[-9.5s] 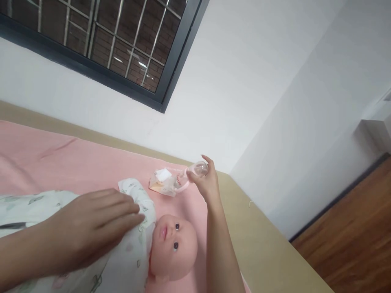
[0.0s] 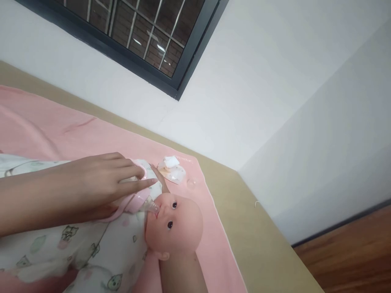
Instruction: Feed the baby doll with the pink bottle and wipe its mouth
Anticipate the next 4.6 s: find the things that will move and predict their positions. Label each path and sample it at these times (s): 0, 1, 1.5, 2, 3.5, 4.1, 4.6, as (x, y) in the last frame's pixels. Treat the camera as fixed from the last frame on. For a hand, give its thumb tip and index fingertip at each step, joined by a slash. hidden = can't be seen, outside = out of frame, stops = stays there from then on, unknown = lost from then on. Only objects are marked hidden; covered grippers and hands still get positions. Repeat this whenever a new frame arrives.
pink baby bottle: (129, 200) (128, 200) (127, 202) (126, 167) (105, 149) stops
baby doll in patterned onesie: hidden hidden hidden (91, 223) hidden (116, 241) (112, 236)
left hand: (121, 191)/(154, 186) (122, 192)/(154, 185) (124, 190)/(153, 186) (125, 161)/(146, 151) (118, 129)/(108, 111) (194, 201)/(188, 210) (192, 204)/(184, 209)

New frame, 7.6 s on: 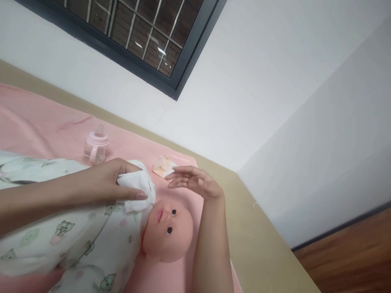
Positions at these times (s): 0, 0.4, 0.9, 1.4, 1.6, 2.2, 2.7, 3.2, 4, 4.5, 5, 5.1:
white wipe: (134, 189) (148, 208) (145, 209) (148, 205) (150, 202) (151, 211) (153, 211) (145, 204) (143, 208) (149, 205) (150, 215) (150, 217)
left hand: (149, 194)/(140, 201) (152, 215)/(158, 221) (144, 209)/(153, 220) (140, 203)/(155, 214) (142, 201)/(159, 212) (151, 206)/(161, 221) (142, 204)/(164, 216) (135, 203)/(156, 212) (128, 209)/(152, 218) (131, 202)/(157, 208) (144, 206)/(159, 218) (144, 213)/(159, 225)
right hand: (198, 182)/(173, 170) (169, 182)/(159, 178) (171, 179)/(163, 175) stops

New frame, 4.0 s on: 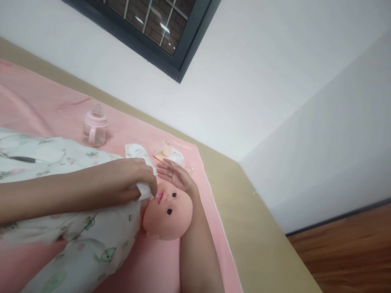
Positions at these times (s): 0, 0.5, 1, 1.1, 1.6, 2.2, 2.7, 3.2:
white wipe: (145, 191) (150, 188) (151, 197) (151, 199) (154, 199) (149, 170) (153, 152) (180, 144)
left hand: (127, 190)/(152, 199) (130, 184)/(157, 191) (143, 188)/(158, 200) (143, 194)/(159, 206) (140, 188)/(161, 200) (152, 169)/(162, 167) (144, 146)/(151, 130) (106, 93)/(114, 88)
right hand: (170, 166)/(164, 162) (170, 165)/(164, 161) (169, 165)/(164, 161) (169, 165)/(164, 160) (170, 165)/(164, 160) (176, 161)/(169, 158) (168, 154)/(160, 154) (182, 149)/(183, 144)

